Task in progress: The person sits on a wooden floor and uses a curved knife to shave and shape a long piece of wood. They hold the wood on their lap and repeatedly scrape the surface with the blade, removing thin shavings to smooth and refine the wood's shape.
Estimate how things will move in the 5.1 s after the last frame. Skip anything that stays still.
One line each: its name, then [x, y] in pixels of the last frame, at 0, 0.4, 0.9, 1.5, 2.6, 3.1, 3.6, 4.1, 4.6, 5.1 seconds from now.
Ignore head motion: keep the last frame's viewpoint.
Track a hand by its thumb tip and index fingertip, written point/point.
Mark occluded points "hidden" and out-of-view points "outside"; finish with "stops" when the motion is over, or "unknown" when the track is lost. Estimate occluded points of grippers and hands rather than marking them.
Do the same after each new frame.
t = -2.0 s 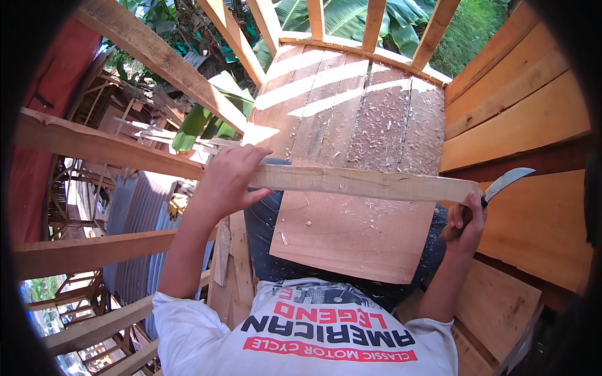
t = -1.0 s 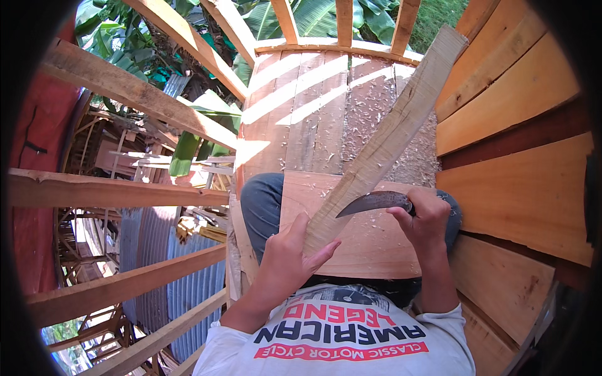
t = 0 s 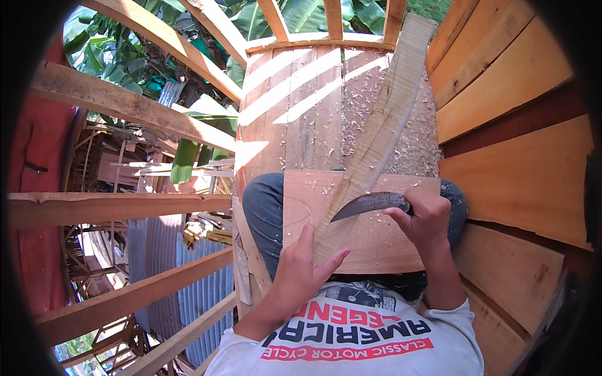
long pale wooden slat: [378, 141] [387, 160] [381, 149] [380, 162] [374, 158] [372, 157] [373, 154] [355, 154] [350, 171] [354, 164]
curved knife: [382, 201] [399, 189] [403, 168] [398, 181] [405, 169] [385, 183] [376, 197] [392, 170] [362, 195] [368, 177]
left hand: [346, 251]/[320, 231] [350, 262]/[327, 244] [343, 255]/[319, 242] [346, 263]/[325, 243] [337, 257]/[317, 239] [338, 253]/[320, 230] [339, 256]/[325, 230] [337, 258]/[322, 227] [329, 270]/[326, 228] [322, 280]/[324, 230]
right hand: [381, 208]/[412, 207] [397, 200]/[420, 207] [400, 179]/[422, 190] [400, 188]/[421, 193] [395, 193]/[407, 199] [386, 197]/[401, 201] [380, 201]/[403, 199] [389, 185]/[412, 190] [372, 205]/[387, 202] [373, 203]/[388, 200]

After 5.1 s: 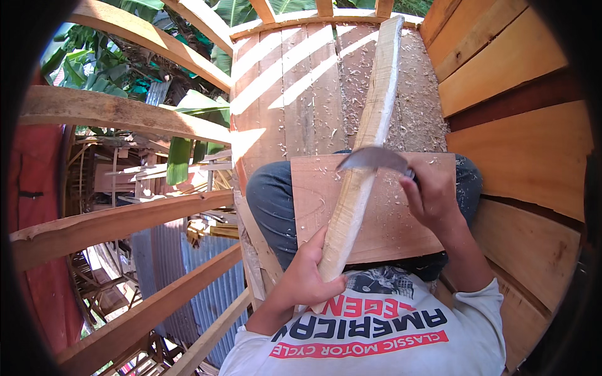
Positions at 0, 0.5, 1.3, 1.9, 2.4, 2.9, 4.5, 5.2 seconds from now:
long pale wooden slat: [368, 146] [367, 159] [373, 142] [376, 149] [389, 155] [378, 141] [393, 149] [397, 148]
curved knife: [384, 158] [362, 206] [397, 156] [412, 123] [366, 174] [407, 189] [396, 193] [415, 157]
left hand: [345, 276]/[341, 220] [339, 286]/[342, 236] [327, 289]/[334, 242] [325, 286]/[342, 239] [331, 297]/[344, 274] [339, 294]/[355, 265] [344, 279]/[352, 251] [342, 279]/[347, 249]
right hand: [393, 187]/[407, 182] [382, 207]/[391, 202] [403, 175]/[419, 174] [417, 151]/[427, 158] [382, 207]/[392, 203] [405, 206]/[401, 205] [390, 218]/[413, 210] [402, 186]/[419, 188]

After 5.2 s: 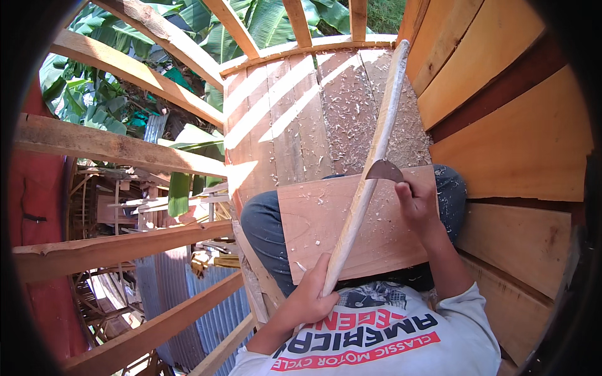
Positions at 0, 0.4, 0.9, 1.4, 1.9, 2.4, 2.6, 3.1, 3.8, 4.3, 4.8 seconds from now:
long pale wooden slat: [373, 167] [374, 168] [376, 155] [373, 155] [368, 154] [377, 167] [376, 170] [367, 186] [369, 192] stops
curved knife: [389, 173] [378, 197] [390, 184] [354, 232] [371, 210] [419, 157] [394, 197] [379, 197] [385, 196] [391, 163] [398, 155]
left hand: [333, 293]/[335, 266] [338, 290]/[340, 262] [335, 285]/[339, 260] [334, 284]/[337, 256] [325, 284]/[318, 246] [331, 292]/[328, 256] [335, 287]/[330, 252] [353, 276]/[358, 244] [358, 281]/[358, 248] stops
right hand: [379, 201]/[397, 202] [377, 207]/[395, 204] [391, 202]/[410, 199] [377, 218]/[396, 215] [382, 212]/[397, 209] [405, 193]/[414, 198] [394, 212]/[406, 208] [397, 214]/[396, 201] [396, 213]/[398, 207] [400, 189]/[403, 186] [406, 178]/[410, 175]

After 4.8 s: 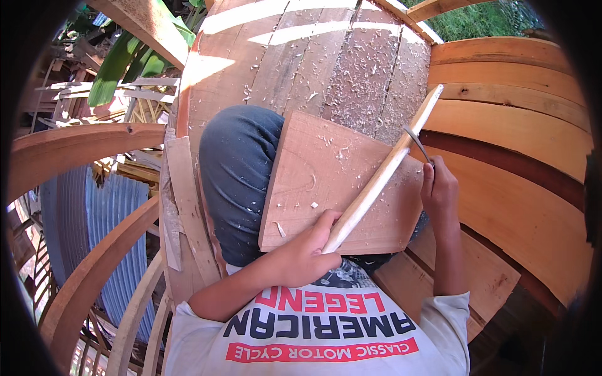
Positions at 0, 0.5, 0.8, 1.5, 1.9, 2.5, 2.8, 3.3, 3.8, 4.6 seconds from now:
curved knife: [421, 149] [417, 155] [429, 141] [401, 159] [431, 138] [432, 133] [431, 129] [430, 122] [424, 117] [445, 107]
left hand: [337, 262]/[345, 222] [334, 260]/[344, 220] [335, 261]/[346, 221] [330, 257]/[350, 218] [328, 254]/[346, 215] [329, 253]/[349, 215] stops
right hand: [418, 174]/[420, 172] [424, 169]/[427, 168] [425, 169]/[427, 169] [416, 172]/[421, 174] [422, 163]/[427, 168] [426, 155]/[432, 162] [424, 152]/[430, 157] [426, 141]/[433, 145] [433, 131]/[437, 136] [441, 119]/[441, 124]

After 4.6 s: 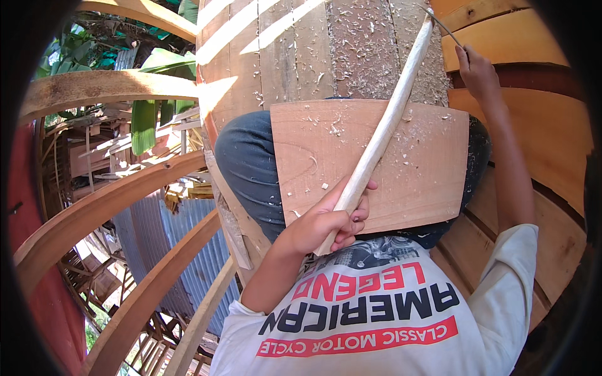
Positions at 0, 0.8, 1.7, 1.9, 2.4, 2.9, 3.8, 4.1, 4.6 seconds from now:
long pale wooden slat: [388, 127] [382, 114] [372, 83] [372, 67] [402, 84] [439, 90] [436, 81] [429, 82] [439, 83]
curved knife: [449, 33] [438, 25] [454, 32] [424, 84] [387, 150] [436, 101] [421, 156] [453, 109] [451, 127]
left hand: [351, 229]/[373, 184] [341, 224]/[368, 182] [347, 225]/[329, 172] [343, 223]/[319, 167] [356, 244]/[344, 185] [367, 247]/[362, 187] [354, 248]/[353, 188] [347, 249]/[347, 188] [345, 255]/[347, 192]
right hand: [451, 48]/[457, 54] [446, 42]/[450, 45] [459, 51]/[456, 60] [439, 96]/[445, 98] [417, 136]/[434, 124] [440, 120]/[448, 120] [445, 144]/[453, 145] [444, 130]/[454, 134] [453, 137]/[457, 137]

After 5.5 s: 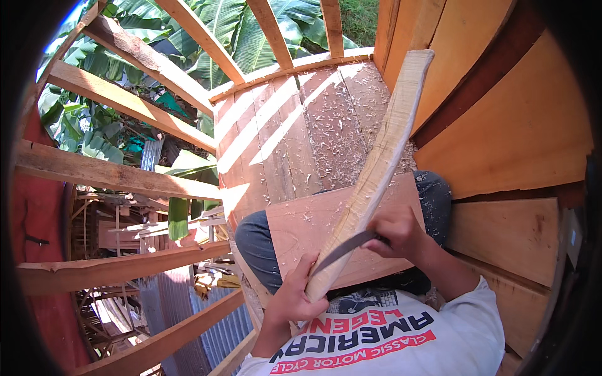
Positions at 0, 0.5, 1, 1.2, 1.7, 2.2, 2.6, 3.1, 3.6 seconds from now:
long pale wooden slat: [378, 171] [371, 164] [370, 171] [358, 166] [377, 175] [366, 174] [361, 173] [348, 174] [343, 170]
curved knife: [353, 243] [361, 227] [380, 200] [365, 203] [402, 171] [395, 170] [374, 206] [383, 155] [374, 161]
left hand: [323, 299]/[321, 253] [319, 299]/[317, 253] [317, 300]/[313, 255] [317, 292]/[305, 249] [321, 297]/[311, 255] [320, 296]/[309, 254] [321, 294]/[308, 252] [321, 292]/[307, 252] [321, 287]/[303, 246]
right hand: [361, 242]/[380, 231] [361, 237]/[381, 228] [370, 222]/[388, 218] [364, 222]/[386, 217] [376, 211]/[397, 204] [375, 213]/[397, 209] [362, 228]/[386, 218] [373, 192]/[391, 198] [371, 187]/[389, 196]

